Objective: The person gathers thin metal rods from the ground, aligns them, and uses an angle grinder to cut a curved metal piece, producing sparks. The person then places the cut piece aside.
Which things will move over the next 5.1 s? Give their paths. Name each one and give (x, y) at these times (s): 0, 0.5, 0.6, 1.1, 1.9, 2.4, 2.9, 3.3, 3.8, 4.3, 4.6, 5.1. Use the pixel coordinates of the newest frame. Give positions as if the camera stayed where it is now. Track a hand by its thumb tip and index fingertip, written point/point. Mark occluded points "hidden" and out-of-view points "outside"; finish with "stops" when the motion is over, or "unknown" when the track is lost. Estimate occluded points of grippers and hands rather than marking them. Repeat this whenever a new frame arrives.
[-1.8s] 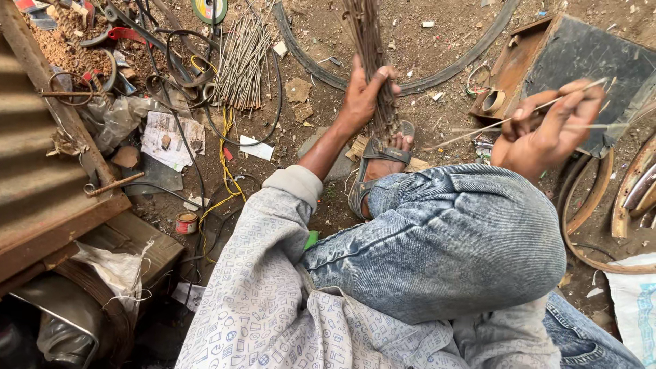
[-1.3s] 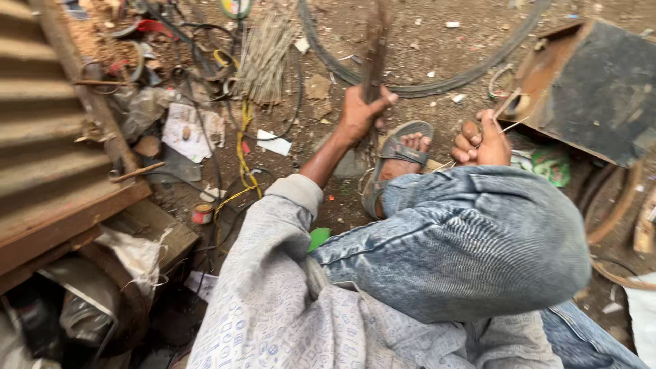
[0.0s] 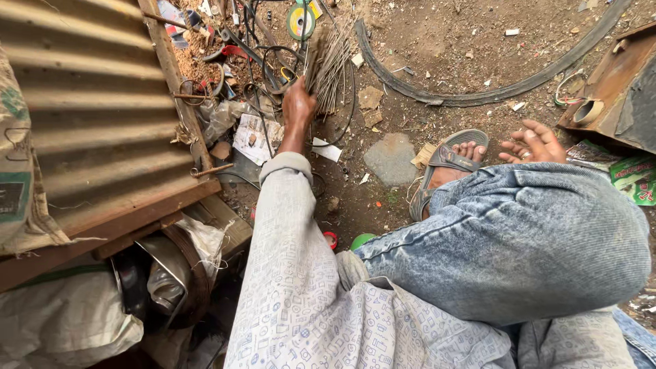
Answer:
bundle of thin metal rods: (311, 67) (344, 80) (359, 87) (382, 102) (372, 141) hidden hidden hidden hidden hidden hidden hidden
left hand: (315, 93)/(309, 83) (370, 95)/(369, 99) (385, 96)/(385, 97) (402, 98)/(401, 95) (383, 148)/(366, 144) (369, 151)/(348, 135) (424, 117)/(399, 81) outside outside outside outside outside
right hand: (530, 135)/(527, 124) (547, 134)/(540, 125) (547, 137)/(539, 129) (545, 139)/(537, 132) (555, 142)/(545, 136) (548, 140)/(542, 132) outside outside outside outside outside outside

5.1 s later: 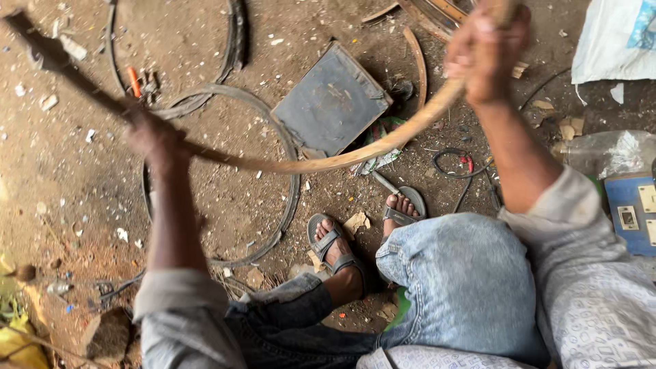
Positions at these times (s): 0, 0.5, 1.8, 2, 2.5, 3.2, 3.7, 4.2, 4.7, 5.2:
rusty bicycle wheel rim: (318, 165) (290, 149) (261, 183) (270, 184) (289, 162) (299, 185) (299, 185) (299, 185) (291, 112) (296, 131)
angle grinder with green disc: (594, 190) (594, 190) (594, 190) (529, 220) (542, 186) (582, 150) outside outside outside (463, 119)
left hand: (132, 101)/(144, 101) (65, 179)/(65, 182) (99, 152)/(96, 167) (110, 144)/(107, 158) (116, 113)/(108, 124) (141, 150)/(12, 154) (512, 184)/(510, 91) (511, 160)/(506, 90) (95, 138)/outside (113, 107)/(112, 110)
right hand: (479, 26)/(473, 30) (414, 96)/(402, 77) (493, 222)/(512, 219) (496, 217)/(511, 216) (510, 196)/(515, 191) (528, 142)/(523, 122) outside outside outside (461, 125)/(480, 76)

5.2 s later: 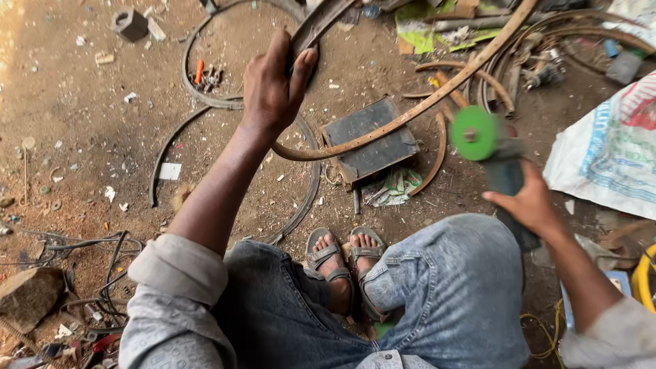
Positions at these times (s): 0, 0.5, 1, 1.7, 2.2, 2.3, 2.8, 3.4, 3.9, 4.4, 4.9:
rusty bicycle wheel rim: (395, 125) (407, 116) (402, 116) (397, 117) (389, 124) (388, 125) (387, 126) (386, 129) (385, 133) (388, 134) (397, 138)
angle grinder with green disc: (500, 169) (428, 165) (436, 167) (426, 169) stops
left hand: (307, 59)/(294, 66) (299, 96)/(280, 104) (294, 90)/(278, 100) (341, 95)/(308, 94) (340, 99)/(310, 91) (341, 101)/(311, 91) (341, 95)/(308, 87) (336, 97)/(306, 89) (334, 99)/(304, 90) (329, 98)/(301, 85) (323, 101)/(299, 96)
right hand: (487, 196)/(508, 166) (428, 192)/(445, 151) (436, 192)/(455, 153) (428, 195)/(445, 155) (426, 194)/(444, 154) (426, 194)/(443, 154) (424, 195)/(441, 156) stops

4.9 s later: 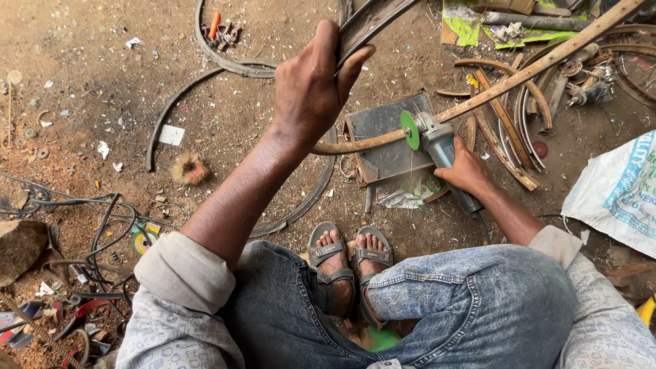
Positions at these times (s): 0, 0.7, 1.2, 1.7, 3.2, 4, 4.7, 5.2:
rusty bicycle wheel rim: (443, 117) (407, 129) (384, 133) (397, 127) (396, 118) (392, 117) stops
angle grinder with green disc: (441, 147) (489, 145) (487, 147) (459, 152) (453, 138) stops
left hand: (365, 59)/(336, 47) (270, 13)/(265, 39) (331, 71)/(335, 84) (342, 44)/(338, 60) (332, 87)/(340, 90) (332, 85)/(339, 94) (331, 83)/(337, 88) (330, 85)/(335, 89)
right hand: (438, 173)/(462, 134) (471, 164)/(494, 142) (468, 173)/(490, 151) (447, 180)/(469, 152) (449, 164)/(477, 129) (450, 165)/(480, 126) stops

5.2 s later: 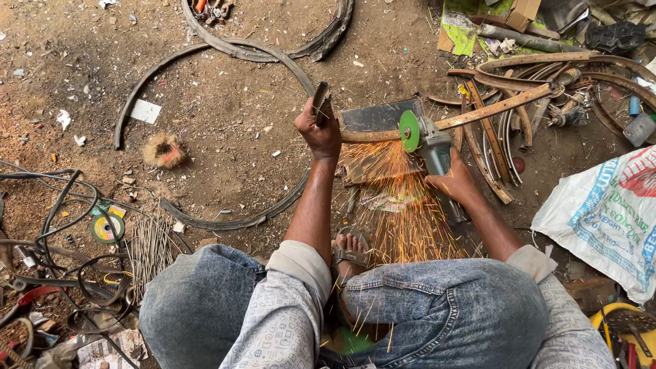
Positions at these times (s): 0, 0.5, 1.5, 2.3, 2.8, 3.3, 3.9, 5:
rusty bicycle wheel rim: (381, 135) (382, 136) (352, 106) (471, 123) hidden hidden hidden hidden
curved rusty half rim: (525, 58) (525, 58) (525, 58) (525, 58) (525, 58) (500, 98) (611, 12) (432, 86)
angle grinder with green disc: (436, 154) (436, 156) (516, 274) (511, 288) (564, 314) (565, 260) (571, 263) (437, 142)
left hand: (324, 95)/(329, 99) (315, 100)/(323, 107) outside/(262, 10) (488, 139)/(532, 116) (467, 131)/(468, 128) (471, 114)/(474, 103) (518, 64)/(523, 54) (334, 79)/(336, 100)
right hand: (427, 180)/(458, 146) (429, 180)/(458, 147) (498, 287)/(514, 275) (492, 293)/(510, 282) (537, 312)/(551, 310) (551, 263)/(555, 261) (546, 268)/(560, 259) (431, 165)/(457, 135)

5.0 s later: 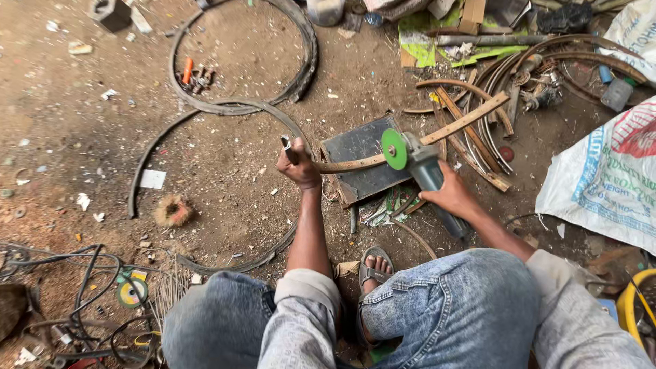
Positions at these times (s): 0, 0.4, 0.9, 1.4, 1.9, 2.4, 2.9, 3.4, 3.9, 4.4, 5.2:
curved rusty half rim: (379, 160) (360, 153) (353, 150) (354, 149) (359, 149) (354, 149) (358, 149) (353, 150) (349, 151) (355, 153) (409, 108)
angle grinder with green disc: (425, 171) (427, 170) (425, 170) (425, 165) (427, 164) (426, 167) (426, 166) (426, 166) (425, 164) (426, 165) (512, 198)
left hand: (297, 141)/(306, 159) (292, 143)/(305, 157) (294, 144)/(305, 160) (295, 142)/(306, 156) (295, 139)/(305, 152) (293, 140)/(305, 151) (294, 140)/(305, 153) (294, 140)/(305, 155) (294, 142)/(306, 158) (293, 142)/(305, 157) (298, 124)/(310, 128)
right hand: (423, 197)/(445, 159) (423, 194)/(445, 157) (422, 195)/(445, 157) (423, 191)/(440, 158) (423, 190)/(443, 156) (424, 193)/(446, 157) (424, 192)/(448, 157) (424, 192)/(449, 156) (422, 189)/(447, 154) (423, 190)/(448, 153) (490, 216)/(508, 201)

